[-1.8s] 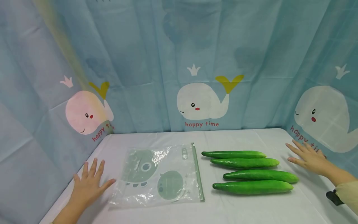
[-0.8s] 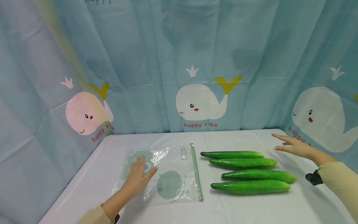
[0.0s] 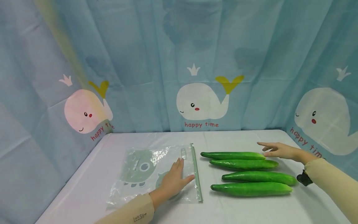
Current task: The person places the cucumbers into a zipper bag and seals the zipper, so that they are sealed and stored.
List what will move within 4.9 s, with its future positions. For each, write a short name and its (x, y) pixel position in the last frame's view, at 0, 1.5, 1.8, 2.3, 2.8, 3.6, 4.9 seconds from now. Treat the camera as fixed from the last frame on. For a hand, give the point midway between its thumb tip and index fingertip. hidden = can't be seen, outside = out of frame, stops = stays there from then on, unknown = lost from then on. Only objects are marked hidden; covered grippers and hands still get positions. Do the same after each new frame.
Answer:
green cucumber: (233, 156) (234, 153) (235, 149) (224, 149) (220, 150) (206, 148) (189, 149)
right hand: (260, 150) (256, 151) (256, 142) (247, 142) (239, 143) (226, 144) (209, 146)

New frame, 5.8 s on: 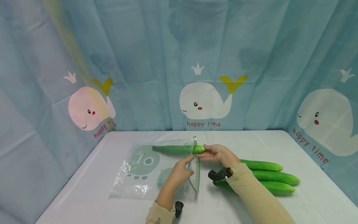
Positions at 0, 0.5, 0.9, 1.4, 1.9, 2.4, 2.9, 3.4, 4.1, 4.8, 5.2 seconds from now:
green cucumber: (179, 149) (174, 149) (167, 148) stops
green cucumber: (249, 165) (249, 165) (249, 165) (249, 165) (249, 165) (249, 165) (249, 165) (249, 165) (249, 164) (248, 160) (248, 157)
left hand: (191, 165) (191, 165) (191, 166) (189, 166) (184, 167) stops
right hand: (199, 149) (194, 148) (191, 146) (197, 145) (219, 139) (242, 142) (258, 158) (260, 164) (262, 166) (261, 158) (262, 149)

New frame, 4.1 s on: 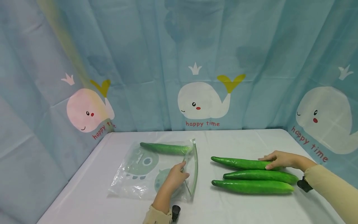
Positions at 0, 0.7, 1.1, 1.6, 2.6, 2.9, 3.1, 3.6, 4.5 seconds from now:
green cucumber: (246, 164) (245, 160) (245, 157) (238, 155) (218, 157) (211, 159) (208, 159) (203, 159) (190, 158)
right hand: (260, 166) (259, 157) (261, 149) (259, 147) (238, 149) (232, 151) (230, 153) (224, 154) (209, 156)

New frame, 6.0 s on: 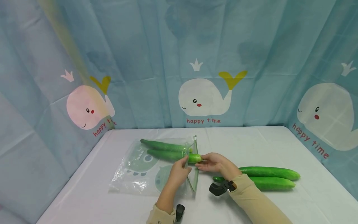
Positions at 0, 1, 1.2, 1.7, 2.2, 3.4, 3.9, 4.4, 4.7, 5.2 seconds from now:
green cucumber: (175, 156) (166, 155) (165, 155) stops
green cucumber: (263, 171) (263, 171) (263, 171) (263, 171) (263, 171) (263, 171) (263, 171) (265, 170) (264, 165) (255, 164)
right hand: (196, 160) (190, 161) (188, 160) (191, 160) (210, 151) (260, 165) (262, 169) (262, 170) (262, 164) (251, 162)

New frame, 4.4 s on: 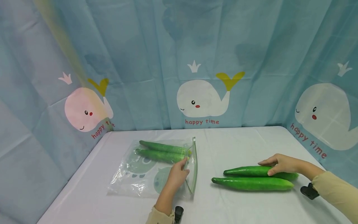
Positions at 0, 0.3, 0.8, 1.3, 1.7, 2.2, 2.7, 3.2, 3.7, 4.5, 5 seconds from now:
green cucumber: (261, 171) (261, 166) (251, 164) (240, 163) (228, 165) (216, 164) (209, 160) (206, 160) (197, 163) (187, 164) (181, 164)
right hand: (261, 171) (260, 164) (249, 163) (241, 162) (229, 164) (218, 164) (220, 155) (223, 157) (219, 161) (210, 165) (206, 164)

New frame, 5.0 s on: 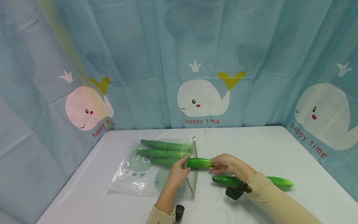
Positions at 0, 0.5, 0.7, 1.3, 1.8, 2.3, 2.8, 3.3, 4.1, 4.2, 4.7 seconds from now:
green cucumber: (181, 163) (177, 163) (175, 163) (170, 162) (165, 162) (159, 162) stops
right hand: (206, 163) (203, 165) (201, 165) (196, 165) (190, 165) (185, 166) (201, 162) (229, 158) (261, 177) (264, 179) (272, 184)

